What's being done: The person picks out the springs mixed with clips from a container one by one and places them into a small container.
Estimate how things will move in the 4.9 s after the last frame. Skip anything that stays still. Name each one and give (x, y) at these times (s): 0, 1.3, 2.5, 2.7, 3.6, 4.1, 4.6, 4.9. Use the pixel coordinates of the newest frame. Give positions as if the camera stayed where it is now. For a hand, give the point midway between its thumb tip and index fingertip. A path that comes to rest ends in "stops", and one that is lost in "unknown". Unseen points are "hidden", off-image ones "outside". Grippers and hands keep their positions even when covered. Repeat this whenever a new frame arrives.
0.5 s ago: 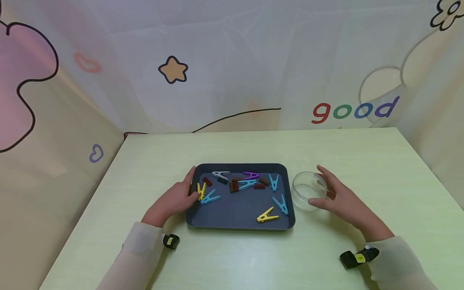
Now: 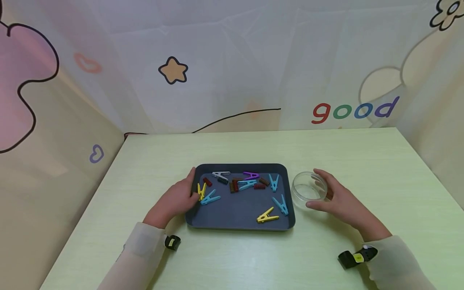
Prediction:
left hand: (200, 177) (198, 172) (198, 171) (198, 171) (201, 174) (202, 174) (205, 170) (207, 168)

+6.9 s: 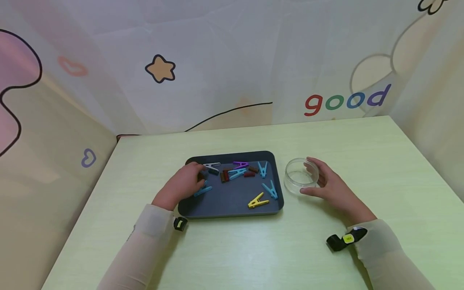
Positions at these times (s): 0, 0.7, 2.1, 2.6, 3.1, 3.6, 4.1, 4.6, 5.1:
dark red spring: hidden hidden hidden hidden (211, 170) (214, 170) (217, 171) (221, 172) (225, 173)
left hand: (210, 173) (210, 174) (208, 174) (211, 173) (214, 171) (218, 171) (221, 171) (226, 173) (230, 174)

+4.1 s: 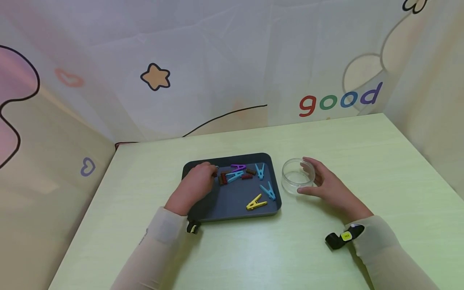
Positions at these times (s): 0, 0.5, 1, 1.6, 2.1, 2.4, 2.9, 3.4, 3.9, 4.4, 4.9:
dark red spring: (215, 174) (219, 175) (223, 175) (226, 175) (229, 175) (231, 175) (235, 176) (238, 175) (242, 175) (245, 175) (250, 176)
left hand: (219, 174) (224, 176) (227, 177) (231, 175) (234, 175) (236, 175) (239, 175) (242, 175) (246, 175) (250, 174) (253, 173)

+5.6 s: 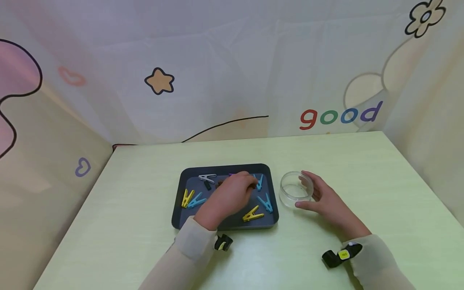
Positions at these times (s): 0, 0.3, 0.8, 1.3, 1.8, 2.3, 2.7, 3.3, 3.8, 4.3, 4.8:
dark red spring: (253, 185) (256, 185) (260, 185) (265, 186) (270, 185) (276, 187) (278, 187) (282, 186) (282, 186) (284, 185) (287, 185)
left hand: (257, 183) (260, 183) (264, 183) (268, 184) (273, 184) (279, 185) (281, 185) (284, 185) (284, 185) (285, 183) (289, 183)

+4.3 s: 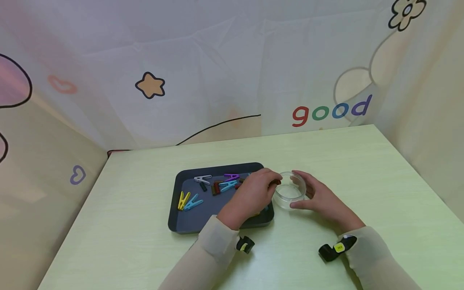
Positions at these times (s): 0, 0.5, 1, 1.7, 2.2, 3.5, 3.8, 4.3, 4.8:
left hand: (279, 180) (282, 180) (285, 181) (285, 182) (284, 182) (276, 174) (271, 171) (262, 168) (254, 165)

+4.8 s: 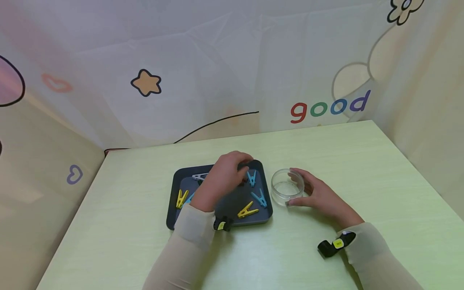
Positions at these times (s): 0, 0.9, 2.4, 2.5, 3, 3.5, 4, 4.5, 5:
left hand: (252, 163) (237, 163) (227, 167) (227, 167) (228, 170) (226, 172) (226, 174) stops

